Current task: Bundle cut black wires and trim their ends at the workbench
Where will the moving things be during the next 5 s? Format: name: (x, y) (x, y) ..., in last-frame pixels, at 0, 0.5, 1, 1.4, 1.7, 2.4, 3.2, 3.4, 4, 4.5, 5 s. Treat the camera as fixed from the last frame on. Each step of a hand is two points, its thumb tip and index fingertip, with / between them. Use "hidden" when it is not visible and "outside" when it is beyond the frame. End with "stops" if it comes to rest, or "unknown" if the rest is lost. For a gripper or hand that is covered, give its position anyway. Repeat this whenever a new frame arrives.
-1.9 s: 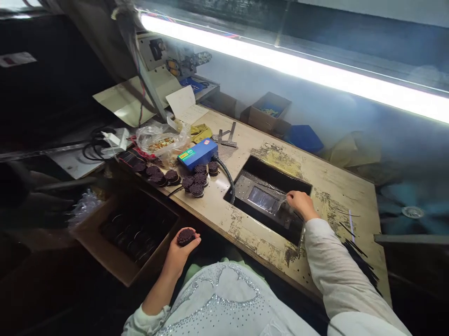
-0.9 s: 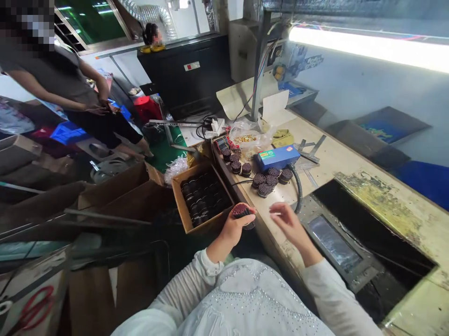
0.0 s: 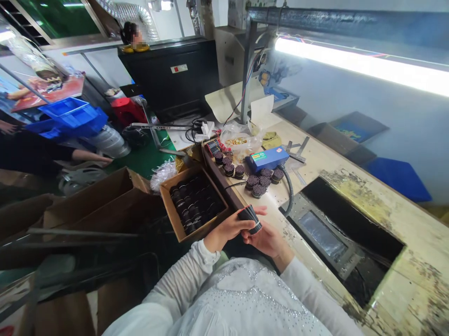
banded bundle of short black wires: (250, 219) (252, 210) (275, 215) (316, 220) (316, 219) (316, 220) (381, 258) (369, 245) (306, 229) (314, 232) (332, 232)
left hand: (255, 224)/(264, 210) (261, 209)/(261, 201) (283, 220)/(277, 205) (279, 219)/(276, 206) (277, 218)/(276, 209) (275, 217)/(276, 210) (276, 216)/(277, 209) (280, 218)/(279, 209) (329, 238)/(322, 225) (333, 245)/(322, 228) (290, 228)/(291, 215)
right hand: (257, 219)/(247, 227) (264, 212)/(259, 210) (286, 214)/(283, 220) (322, 217)/(322, 222) (318, 216)/(319, 219) (315, 215)/(317, 216) (387, 248)/(392, 257) (381, 240)/(381, 249) (322, 235)/(314, 233) (333, 236)/(325, 239) (336, 228)/(336, 232)

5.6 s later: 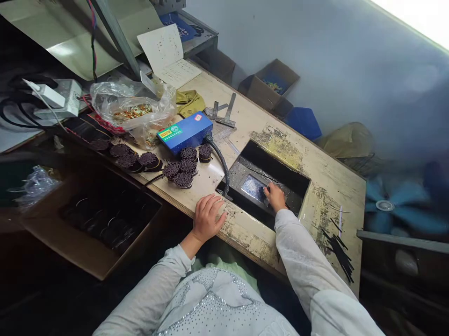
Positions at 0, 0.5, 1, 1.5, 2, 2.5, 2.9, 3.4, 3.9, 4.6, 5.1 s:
banded bundle of short black wires: (267, 191) (267, 190) (302, 200) (303, 201) (282, 200) (228, 223) (235, 242) (237, 243) (236, 244) (238, 249) (239, 252)
left hand: (224, 212)/(225, 203) (223, 213)/(225, 203) (224, 211)/(225, 202) (224, 211)/(226, 201) (238, 220)/(236, 205) (248, 233)/(247, 213) (253, 250)/(252, 234) (256, 251)/(254, 237) (255, 252)/(250, 235) (258, 256)/(255, 244) (253, 257)/(251, 244)
right hand: (265, 189)/(266, 188) (266, 188)/(267, 189) (306, 192)/(308, 198) (308, 197)/(309, 202) (291, 195)/(289, 198) (243, 231)/(237, 216) (246, 249)/(234, 231) (247, 253)/(232, 232) (257, 253)/(256, 238) (254, 253)/(257, 245) (253, 258)/(257, 248)

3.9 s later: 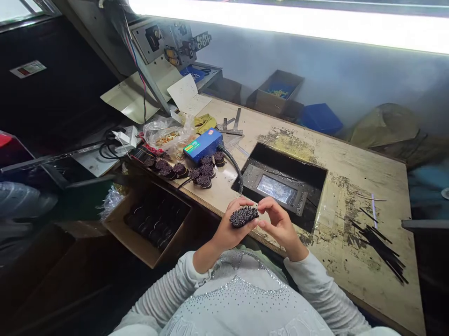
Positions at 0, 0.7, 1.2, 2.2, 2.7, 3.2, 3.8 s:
banded bundle of short black wires: (243, 217) (245, 220) (247, 224) (237, 233) (231, 215) (219, 199) (219, 200)
left hand: (259, 222)/(255, 211) (261, 225)/(260, 218) (260, 229)/(258, 219) (243, 224)/(251, 228) (222, 216)/(236, 212) (219, 205)/(219, 194) (219, 205)/(220, 196)
right hand: (259, 221)/(259, 212) (257, 221)/(260, 217) (258, 226)/(262, 221) (239, 215)/(241, 220) (233, 207)/(235, 209) (222, 204)/(220, 198) (222, 206)/(217, 197)

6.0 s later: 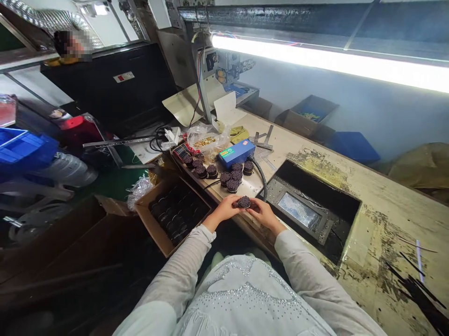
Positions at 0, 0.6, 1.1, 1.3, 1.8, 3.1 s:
banded bundle of short black wires: (243, 203) (243, 210) (242, 213) (246, 204) (243, 204) (242, 204)
right hand: (247, 209)/(245, 200) (247, 214)/(244, 208) (248, 217)/(244, 210) (249, 213)/(247, 206) (248, 210)/(246, 201) (247, 194)/(246, 194)

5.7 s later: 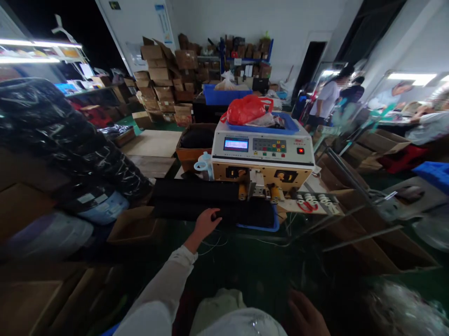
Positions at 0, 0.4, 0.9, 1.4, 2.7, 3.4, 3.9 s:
left hand: (219, 217)/(219, 211) (227, 218)/(225, 205) (226, 215)/(229, 209) (210, 202)/(216, 205) (212, 201)/(221, 205) (230, 223)/(233, 208) (225, 225)/(230, 222)
right hand: (287, 299)/(285, 293) (264, 259)/(262, 254) (265, 248)/(261, 245) (241, 220)/(241, 211) (238, 222)/(238, 209) (244, 226)/(243, 214) (255, 234)/(251, 226)

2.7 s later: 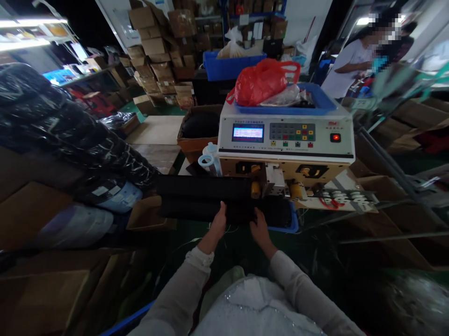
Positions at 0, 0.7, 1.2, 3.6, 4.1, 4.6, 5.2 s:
handful of loose cut black wires: hidden (248, 214) (240, 221) hidden hidden (432, 235) outside
left hand: (221, 201)/(231, 203) (242, 224)/(245, 207) (236, 227)/(242, 222) unknown
right hand: (251, 222)/(251, 207) (259, 229)/(257, 214) (272, 239)/(267, 228) unknown

